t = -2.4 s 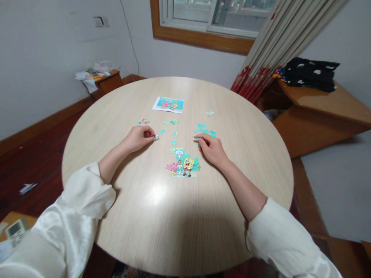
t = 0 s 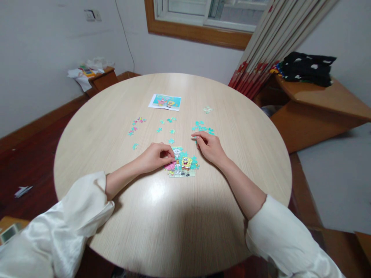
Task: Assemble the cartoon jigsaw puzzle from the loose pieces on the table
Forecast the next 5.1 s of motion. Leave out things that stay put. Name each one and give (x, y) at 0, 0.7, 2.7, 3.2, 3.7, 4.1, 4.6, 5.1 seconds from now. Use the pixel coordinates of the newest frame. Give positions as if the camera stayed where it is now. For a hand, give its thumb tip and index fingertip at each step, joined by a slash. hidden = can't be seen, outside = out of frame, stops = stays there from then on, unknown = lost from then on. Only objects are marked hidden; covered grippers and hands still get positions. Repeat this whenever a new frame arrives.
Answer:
teal puzzle piece with pink marks: (135, 122) (135, 122) (135, 122) (133, 124) (136, 124) (139, 124) (166, 145) (172, 154)
left hand: (175, 159)/(173, 161) (174, 159)/(168, 160) (136, 124)/(135, 125) (136, 128)/(136, 127) unknown

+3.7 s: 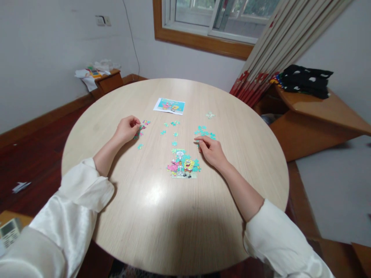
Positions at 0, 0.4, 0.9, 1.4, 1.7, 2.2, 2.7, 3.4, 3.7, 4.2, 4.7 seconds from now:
teal puzzle piece with pink marks: (142, 125) (145, 126) (170, 146) (175, 155) (175, 156) (175, 155) (175, 156) hidden hidden hidden hidden

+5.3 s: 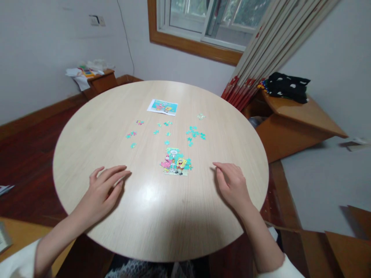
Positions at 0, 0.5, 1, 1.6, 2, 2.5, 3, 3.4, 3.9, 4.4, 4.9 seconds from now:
left hand: (121, 181)/(129, 174) (125, 186)/(127, 168) (129, 181)/(130, 163) (114, 192)/(120, 175) (117, 190)/(120, 172) (143, 160)/(142, 144) (153, 146)/(155, 134) (155, 148)/(156, 138) unknown
right hand: (219, 170)/(212, 165) (214, 180)/(216, 167) unknown

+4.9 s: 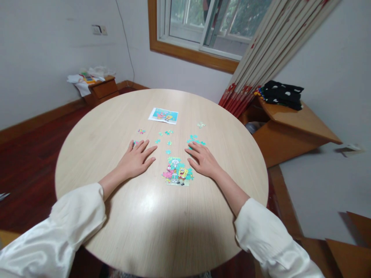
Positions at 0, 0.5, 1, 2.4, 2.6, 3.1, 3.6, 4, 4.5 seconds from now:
plain teal puzzle piece: (191, 154) (191, 154) (191, 154) (188, 163) (188, 163) (186, 163) stops
left hand: (154, 158)/(155, 147) (153, 159)/(154, 148) (152, 159)/(153, 148) (152, 158)/(153, 148) (152, 158)/(153, 149) (152, 158)/(153, 148) (152, 158)/(153, 148) (149, 154)/(151, 147) (133, 142)/(135, 143)
right hand: (189, 159)/(185, 151) (189, 159)/(185, 149) (190, 156)/(193, 154) (186, 164)/(188, 164) (186, 164)/(187, 164) (186, 164)/(186, 164) (185, 165)/(185, 165) (191, 155)/(193, 155) (192, 155)/(193, 155)

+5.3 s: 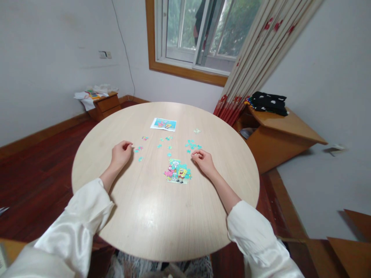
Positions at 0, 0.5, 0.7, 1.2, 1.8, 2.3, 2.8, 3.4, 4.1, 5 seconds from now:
left hand: (130, 146)/(133, 145) (131, 147)/(134, 147) (131, 147)/(134, 147) (132, 147)/(134, 148) (133, 147)/(135, 146) (131, 147)/(134, 146) (133, 142)/(138, 140) (143, 141)/(146, 137) (145, 142)/(148, 141) (145, 142)/(148, 141)
right hand: (191, 155)/(192, 156) (190, 157)/(191, 158) (190, 158)/(190, 158) (190, 157)/(191, 158) (203, 154)/(199, 150) (207, 154)/(202, 150) (204, 154)/(199, 151) (203, 154)/(198, 151) (196, 132)/(195, 131) (194, 133)/(192, 134)

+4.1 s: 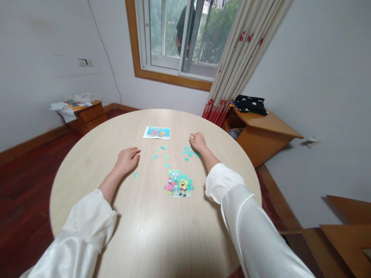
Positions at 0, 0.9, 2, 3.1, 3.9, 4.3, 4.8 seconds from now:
pink patterned puzzle piece: (140, 151) (139, 152) (138, 153) (138, 152) (137, 153) (138, 154) (142, 158)
pale green puzzle piece: (191, 137) (189, 139) (172, 173) (172, 177) (169, 181) stops
right hand: (191, 137)/(190, 136) (189, 139)/(187, 140) (173, 173)/(171, 171) (170, 176)/(168, 174) (168, 182)/(165, 175) stops

